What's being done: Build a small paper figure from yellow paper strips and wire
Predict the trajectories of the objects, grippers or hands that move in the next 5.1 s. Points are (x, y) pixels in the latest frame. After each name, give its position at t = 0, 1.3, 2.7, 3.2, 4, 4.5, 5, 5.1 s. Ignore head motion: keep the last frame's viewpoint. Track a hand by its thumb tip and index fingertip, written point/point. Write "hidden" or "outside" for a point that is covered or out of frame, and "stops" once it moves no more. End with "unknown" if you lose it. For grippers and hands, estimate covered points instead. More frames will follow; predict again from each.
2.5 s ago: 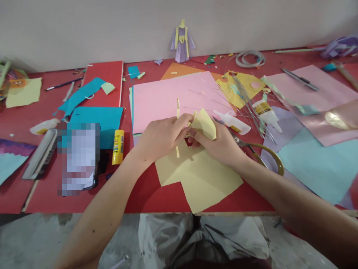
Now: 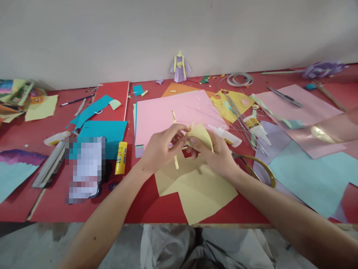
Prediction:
small pale yellow paper piece: (200, 135) (209, 133) (205, 132) (195, 152) (190, 159) stops
left hand: (185, 138)/(189, 132) (187, 143)/(192, 134) (186, 137)/(188, 132) (180, 136)/(185, 137) (186, 140)/(188, 139) stops
right hand: (191, 138)/(189, 142) (190, 137)/(191, 141) (191, 139)/(190, 147) (189, 151)/(185, 144) (194, 156)/(181, 154) (198, 159)/(180, 156) stops

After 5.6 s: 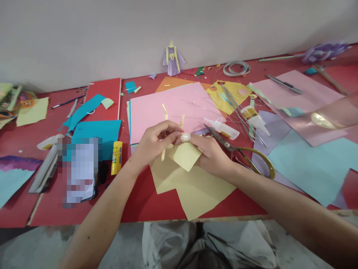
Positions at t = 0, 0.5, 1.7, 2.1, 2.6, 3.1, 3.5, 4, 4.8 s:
left hand: (180, 133)/(183, 131) (180, 134)/(184, 132) (184, 135)/(186, 135) (182, 136)/(185, 137) (182, 136)/(185, 137) stops
right hand: (190, 153)/(176, 147) (192, 153)/(175, 148) (197, 156)/(175, 149) (196, 157)/(174, 149) stops

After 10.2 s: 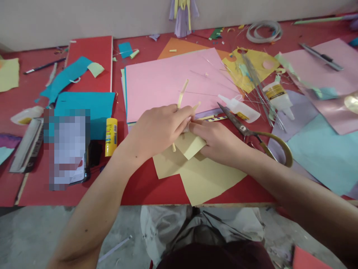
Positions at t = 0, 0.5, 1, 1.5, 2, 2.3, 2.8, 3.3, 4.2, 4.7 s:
small pale yellow paper piece: (191, 145) (191, 145) (192, 145) (193, 147) (193, 146) (193, 146) (196, 142) (227, 105) (242, 101) (248, 106)
wire figure with yellow paper strips: (182, 117) (181, 116) (182, 115) (182, 117) (183, 120) (183, 120) (182, 117) (182, 109) (190, 110) (188, 106)
left hand: (187, 119)/(192, 115) (186, 119)/(191, 115) (184, 122)/(191, 113) (182, 125)/(191, 112) (184, 122)/(194, 110) (183, 120)/(194, 111) (184, 117)/(195, 112) (189, 100)/(195, 101) (201, 109)/(208, 100) (195, 101)/(201, 97)
right hand: (201, 142)/(181, 135) (201, 143)/(180, 132) (202, 143)/(180, 134) (200, 143)/(180, 134) (199, 144)/(180, 134) (201, 146)/(180, 136) (193, 141)/(181, 136) (214, 99)/(184, 118) (211, 105)/(207, 137) (227, 100)/(207, 133)

